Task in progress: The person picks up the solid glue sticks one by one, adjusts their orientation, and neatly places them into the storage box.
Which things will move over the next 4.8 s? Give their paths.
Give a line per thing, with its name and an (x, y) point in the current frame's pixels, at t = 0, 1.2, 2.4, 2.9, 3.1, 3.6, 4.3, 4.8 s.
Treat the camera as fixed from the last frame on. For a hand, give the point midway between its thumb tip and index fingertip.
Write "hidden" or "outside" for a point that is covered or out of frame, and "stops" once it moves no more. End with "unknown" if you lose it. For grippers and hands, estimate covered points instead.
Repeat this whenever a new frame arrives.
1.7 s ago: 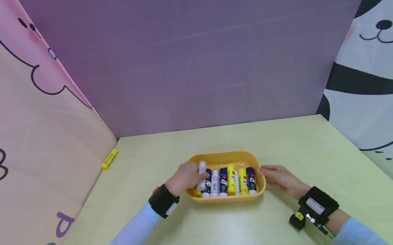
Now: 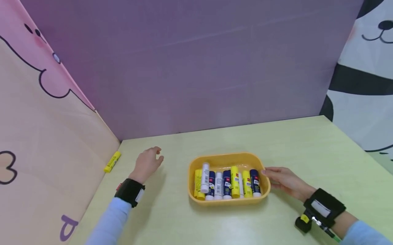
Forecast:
yellow glue stick: (112, 162) (115, 159) (114, 160) (115, 159) (116, 159) (119, 160) (124, 160) (153, 154)
left hand: (163, 153) (119, 159) (116, 161) (116, 161) (116, 161) (118, 162) (125, 159) (155, 150)

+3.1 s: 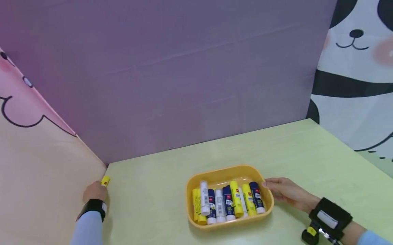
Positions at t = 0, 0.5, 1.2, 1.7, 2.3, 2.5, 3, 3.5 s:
yellow glue stick: (103, 186) (106, 187) (111, 187) (146, 177) (194, 193) (197, 197) (199, 200) hidden
left hand: (102, 188) (104, 189) (112, 184) (147, 172) (194, 190) (197, 194) (199, 198) unknown

